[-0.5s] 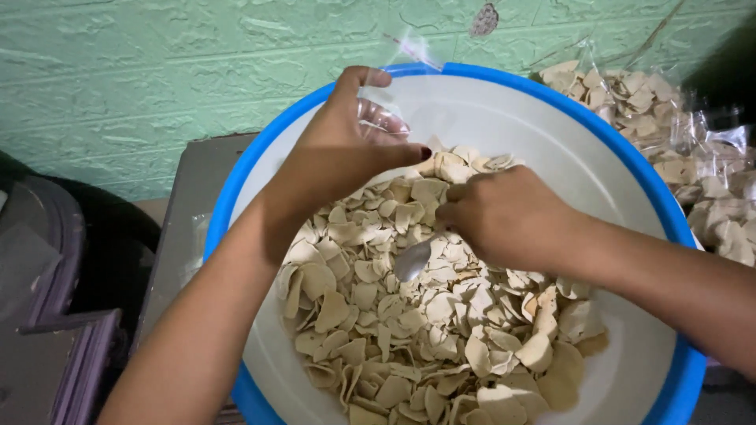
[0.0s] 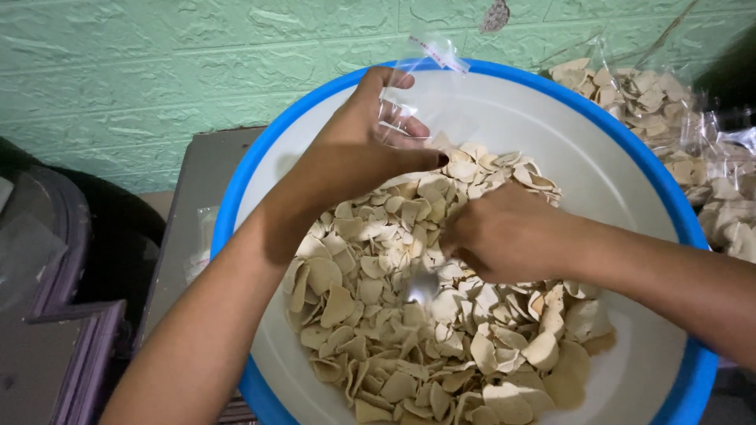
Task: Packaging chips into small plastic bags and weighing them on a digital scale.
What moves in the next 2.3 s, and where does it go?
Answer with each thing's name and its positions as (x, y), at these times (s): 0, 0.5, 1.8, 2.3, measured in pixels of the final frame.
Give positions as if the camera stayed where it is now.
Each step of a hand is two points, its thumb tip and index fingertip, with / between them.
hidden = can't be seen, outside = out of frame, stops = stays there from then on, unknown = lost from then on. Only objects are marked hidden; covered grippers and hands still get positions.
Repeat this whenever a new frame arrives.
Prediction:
small clear plastic bag: (413, 100) (419, 104) (442, 152) (424, 117)
metal spoon: (429, 279) (443, 294) (511, 136) (532, 64)
left hand: (444, 160)/(413, 86) (443, 167)/(416, 86) (441, 220)/(453, 140) (441, 163)/(425, 99)
right hand: (456, 253)/(448, 263) (455, 278)/(443, 287) (514, 128)/(527, 127) (603, 71)/(609, 82)

